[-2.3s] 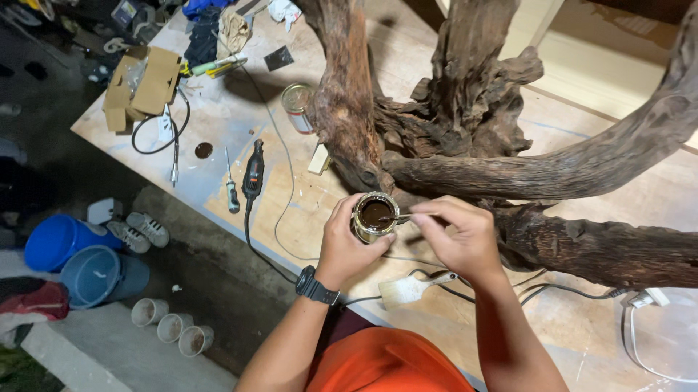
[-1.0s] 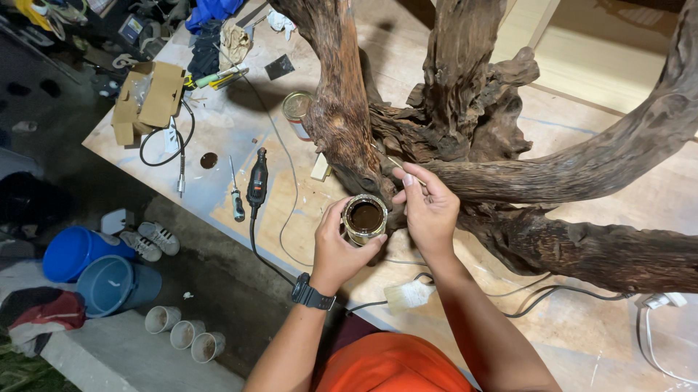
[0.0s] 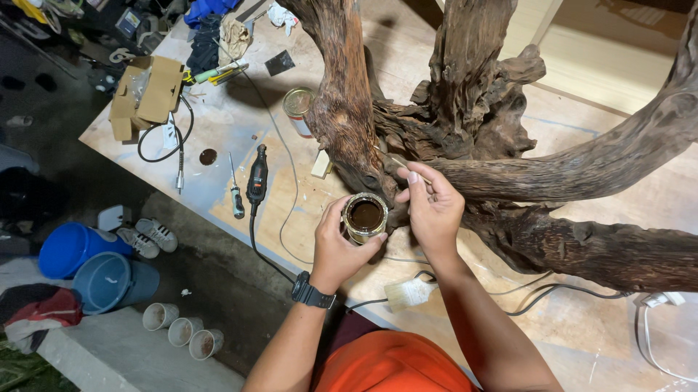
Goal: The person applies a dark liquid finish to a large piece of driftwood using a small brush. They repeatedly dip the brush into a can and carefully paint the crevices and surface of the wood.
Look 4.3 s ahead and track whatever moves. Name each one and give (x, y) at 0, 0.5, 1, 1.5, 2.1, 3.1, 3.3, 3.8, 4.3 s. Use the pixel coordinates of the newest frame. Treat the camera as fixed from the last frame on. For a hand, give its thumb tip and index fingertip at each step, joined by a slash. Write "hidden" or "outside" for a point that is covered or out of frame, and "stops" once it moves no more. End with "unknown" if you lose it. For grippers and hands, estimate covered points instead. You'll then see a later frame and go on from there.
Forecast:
small open can of dark wood finish: (364, 218) (364, 218) (363, 218) (364, 219) (363, 219) (392, 230) (389, 230) (377, 222) (369, 224)
small thin paintbrush: (400, 166) (401, 164) (400, 169) (400, 168) (413, 183) (420, 228) (417, 225) (430, 197) (408, 186)
left hand: (381, 235)/(355, 196) (380, 235)/(354, 196) (380, 237)/(354, 196) (380, 235)/(353, 196) (380, 237)/(353, 198) (402, 247)/(386, 206) (399, 248)/(381, 206) (392, 242)/(368, 201) (384, 242)/(358, 203)
right hand: (413, 174)/(409, 163) (413, 175)/(409, 162) (411, 178)/(407, 168) (412, 176)/(408, 165) (423, 188)/(416, 177) (425, 223)/(415, 224) (422, 224)/(409, 222) (439, 205)/(434, 192) (421, 192)/(415, 180)

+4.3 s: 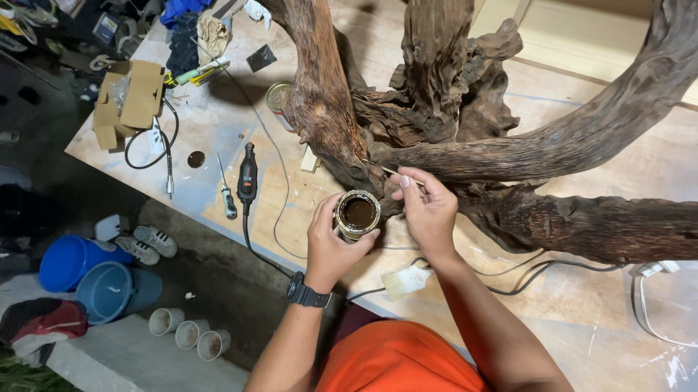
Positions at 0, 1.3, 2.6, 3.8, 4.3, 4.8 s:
small thin paintbrush: (394, 173) (397, 176) (390, 214) (380, 225) (392, 222) (415, 185)
right hand: (406, 178)/(400, 167) (410, 182)/(405, 171) (410, 211)/(399, 209) (390, 225)/(379, 227) (405, 222)/(392, 222) (429, 198)/(426, 183)

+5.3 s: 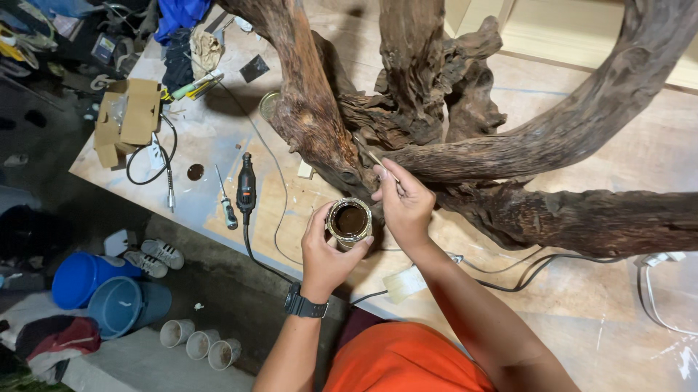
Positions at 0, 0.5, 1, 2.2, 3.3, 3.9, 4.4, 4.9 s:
small thin paintbrush: (377, 161) (375, 163) (380, 164) (388, 193) (377, 213) (393, 171) (384, 170) (384, 171)
right hand: (385, 174)/(384, 159) (383, 173)/(381, 160) (387, 173)/(386, 159) (395, 194)/(385, 190) (389, 211)/(377, 211) (403, 180)/(400, 169) (392, 177)/(390, 166) (392, 178)/(391, 168)

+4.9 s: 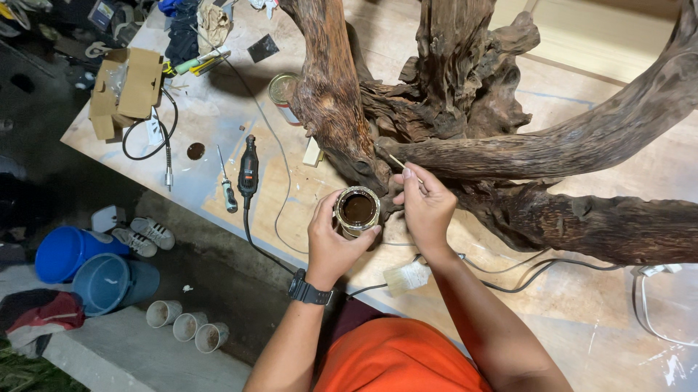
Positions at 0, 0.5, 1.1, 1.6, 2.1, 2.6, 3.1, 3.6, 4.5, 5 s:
small thin paintbrush: (400, 164) (402, 168) (398, 166) (402, 169) (394, 166) (394, 170) (397, 169) (396, 172) (388, 216) (382, 213)
right hand: (408, 173)/(407, 162) (411, 178)/(409, 168) (405, 177)/(403, 165) (410, 182)/(411, 167) (401, 179)/(400, 165) (401, 183)/(399, 170) (404, 184)/(401, 170) (404, 185)/(402, 171) (402, 207)/(392, 212) (392, 210)/(387, 214)

